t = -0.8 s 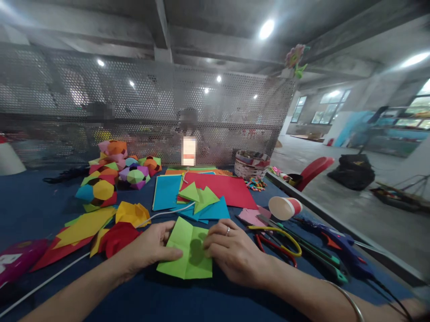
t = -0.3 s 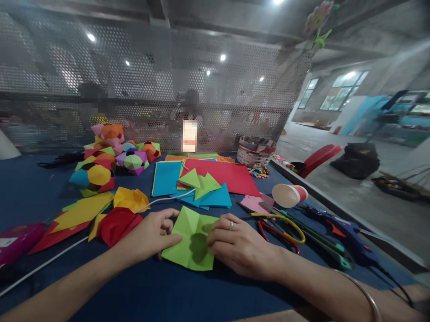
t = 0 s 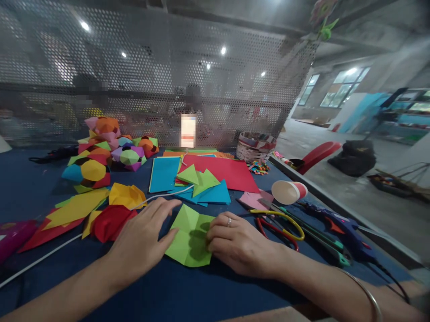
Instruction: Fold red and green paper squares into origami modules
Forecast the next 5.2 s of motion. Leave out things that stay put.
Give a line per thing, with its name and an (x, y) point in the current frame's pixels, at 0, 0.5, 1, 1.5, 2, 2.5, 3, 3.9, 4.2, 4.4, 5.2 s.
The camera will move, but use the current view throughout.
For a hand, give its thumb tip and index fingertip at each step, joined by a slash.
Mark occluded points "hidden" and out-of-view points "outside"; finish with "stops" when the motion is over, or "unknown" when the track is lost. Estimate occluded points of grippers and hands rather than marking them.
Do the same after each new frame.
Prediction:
green origami paper square: (191, 236) (191, 236) (186, 237) (187, 235) (190, 235) (187, 240) (190, 242) (192, 246) (192, 246) (192, 246) (188, 245)
left hand: (175, 227)/(184, 210) (177, 263)/(192, 268) (178, 266)/(186, 273) (182, 277)/(196, 264) (188, 273)/(196, 265) (155, 245)/(184, 244) (166, 243)/(179, 259) (186, 253)/(181, 260) (186, 254)/(181, 259) (182, 254)/(182, 251) (167, 237)/(171, 228)
right hand: (209, 246)/(210, 257) (200, 265)/(207, 262) (197, 243)/(206, 248) (199, 244)/(206, 248) (199, 254)/(208, 240) (208, 245)/(209, 243) (215, 250)/(195, 261) (210, 272)/(191, 282) (210, 273)/(191, 281) (213, 269)/(187, 272) (211, 283)/(181, 282)

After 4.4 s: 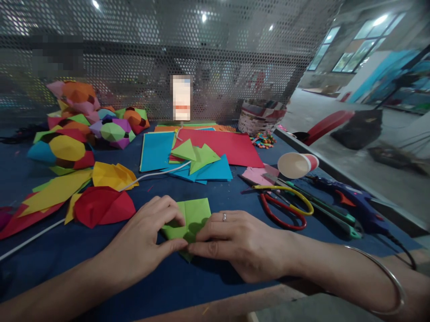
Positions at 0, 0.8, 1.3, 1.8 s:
left hand: (178, 235)/(178, 233) (161, 218)/(165, 209) (171, 289)/(194, 251) (157, 269)/(194, 251)
right hand: (213, 250)/(184, 254) (211, 261)/(179, 262) (213, 260)/(180, 264) (219, 201)/(193, 199)

